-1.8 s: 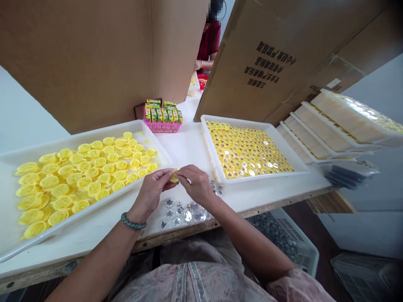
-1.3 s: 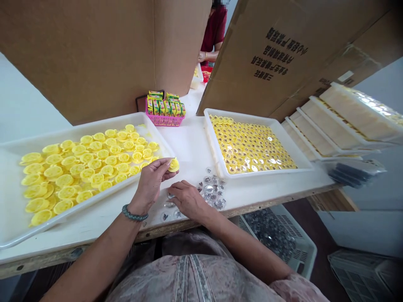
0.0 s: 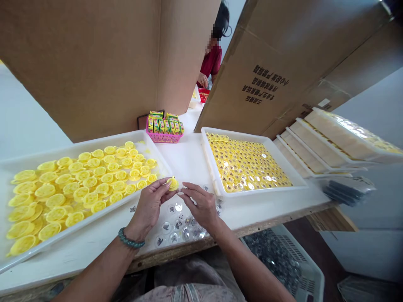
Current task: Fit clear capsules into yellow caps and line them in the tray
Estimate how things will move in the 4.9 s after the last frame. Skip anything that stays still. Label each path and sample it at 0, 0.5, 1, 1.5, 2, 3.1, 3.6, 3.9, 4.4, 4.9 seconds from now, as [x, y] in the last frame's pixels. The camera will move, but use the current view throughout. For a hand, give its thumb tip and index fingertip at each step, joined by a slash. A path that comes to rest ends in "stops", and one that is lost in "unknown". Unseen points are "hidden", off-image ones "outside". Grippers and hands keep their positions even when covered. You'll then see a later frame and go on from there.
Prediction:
yellow plastic cap: [173, 184] [171, 183] [175, 185] [179, 182] [181, 183] [185, 188] [225, 150] [238, 137] hidden hidden
clear printed capsule: hidden hidden [192, 187] [184, 185] [182, 183] [186, 188] hidden hidden hidden hidden
left hand: [173, 183]/[174, 179] [170, 182]/[171, 178] [173, 183]/[174, 178] [178, 184]/[178, 176] [180, 186]/[181, 177] [187, 189]/[182, 182] unknown
right hand: [184, 196]/[180, 191] [163, 168]/[162, 170] [195, 185]/[195, 179] [185, 187]/[184, 181] [184, 183]/[182, 179] [184, 190]/[185, 188] unknown

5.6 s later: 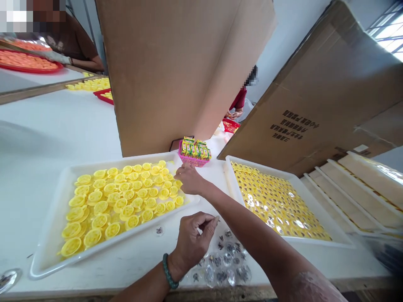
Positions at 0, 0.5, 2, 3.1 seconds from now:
yellow plastic cap: [177, 183] [188, 181] [205, 215] [208, 221]
clear printed capsule: hidden hidden [210, 237] [215, 220]
left hand: [217, 221]/[218, 227] [196, 199]/[193, 198] [207, 214]/[208, 208] [213, 218]/[212, 215]
right hand: [183, 184]/[176, 181] [193, 185]/[186, 179] [210, 242]/[207, 239] [217, 226]/[217, 219]

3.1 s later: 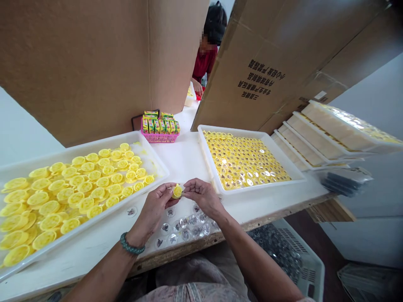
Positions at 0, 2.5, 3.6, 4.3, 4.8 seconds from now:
yellow plastic cap: [177, 191] [216, 135] hidden hidden hidden
yellow plastic cap: [141, 173] [141, 173] [143, 161] [137, 155] [153, 167]
left hand: [177, 188]/[179, 185] [181, 181]/[178, 180] [141, 173]/[144, 172] [135, 155]/[135, 151] [149, 164]/[152, 164]
right hand: [183, 194]/[184, 187] [215, 131]/[216, 134] [145, 166]/[137, 159] [149, 163]/[142, 160] [160, 168]/[156, 166]

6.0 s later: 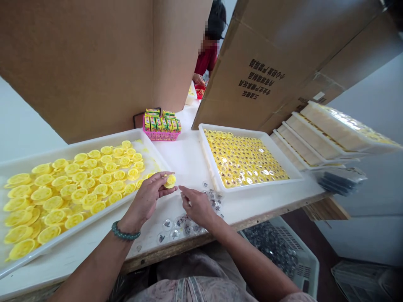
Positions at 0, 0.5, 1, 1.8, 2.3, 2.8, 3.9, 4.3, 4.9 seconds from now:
yellow plastic cap: [169, 180] [177, 185] [177, 185] [181, 184] [181, 185] [181, 185] [200, 180] [244, 131] hidden
clear printed capsule: [187, 202] [189, 191] [186, 186] [183, 183] [181, 184] [181, 185] [196, 183] hidden hidden
left hand: [169, 176]/[173, 174] [178, 181]/[181, 180] [179, 181]/[181, 181] [179, 181]/[181, 174] [179, 182]/[182, 176] [188, 189]/[184, 174] unknown
right hand: [183, 199]/[177, 189] [188, 189]/[189, 183] [191, 185]/[189, 180] [188, 180]/[189, 182] [183, 183]/[181, 182] [185, 185]/[184, 183] [197, 179]/[196, 178] [245, 126]/[243, 130] [234, 123]/[235, 123]

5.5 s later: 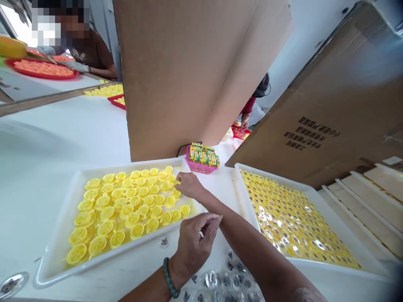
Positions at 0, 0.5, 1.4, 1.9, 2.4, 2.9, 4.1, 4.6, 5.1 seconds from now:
yellow plastic cap: [176, 183] [195, 186] [217, 229] [214, 223] [216, 228] [217, 229] [224, 228] stops
clear printed capsule: hidden hidden hidden hidden [220, 265] [234, 245] [228, 228] stops
left hand: [219, 221]/[222, 221] [190, 199]/[189, 195] [221, 224]/[223, 223] [219, 222]/[219, 215] [222, 228]/[220, 223] [223, 226]/[222, 221] [228, 229]/[227, 218] [230, 232]/[230, 221] [230, 233]/[229, 222]
right hand: [177, 185]/[178, 181] [197, 192]/[193, 185] [217, 282]/[215, 285] [211, 278]/[205, 260] [219, 268]/[218, 260] [235, 244]/[235, 243] [232, 230]/[231, 229] [236, 239]/[233, 228] [232, 239]/[230, 226]

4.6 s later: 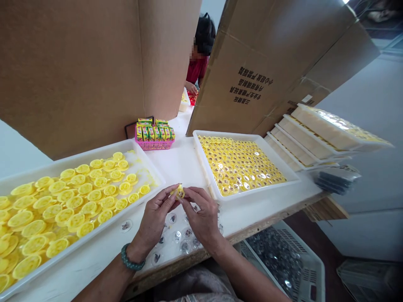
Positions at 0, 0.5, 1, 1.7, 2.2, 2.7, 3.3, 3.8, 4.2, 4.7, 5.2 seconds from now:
yellow plastic cap: [178, 192] [176, 192] [176, 193] [179, 199] [216, 145] hidden hidden hidden hidden hidden hidden
yellow plastic cap: [123, 164] [123, 164] [123, 164] [123, 164] [123, 164] [123, 164] [121, 160] [127, 164] [125, 175] [130, 179] [126, 176]
clear printed capsule: [179, 192] [177, 192] [176, 193] [179, 198] [216, 144] hidden hidden hidden hidden hidden hidden
left hand: [177, 195]/[180, 185] [177, 195]/[179, 186] [178, 195]/[174, 184] [183, 201]/[173, 183] [177, 190]/[168, 176] [175, 192]/[174, 184] [116, 176]/[119, 173] [109, 170]/[109, 164] [124, 172]/[121, 170] [130, 175]/[129, 174] [126, 174]/[126, 171]
right hand: [184, 197]/[180, 190] [182, 199]/[179, 189] [184, 196]/[182, 186] [178, 199]/[178, 197] [210, 146]/[208, 153] unknown

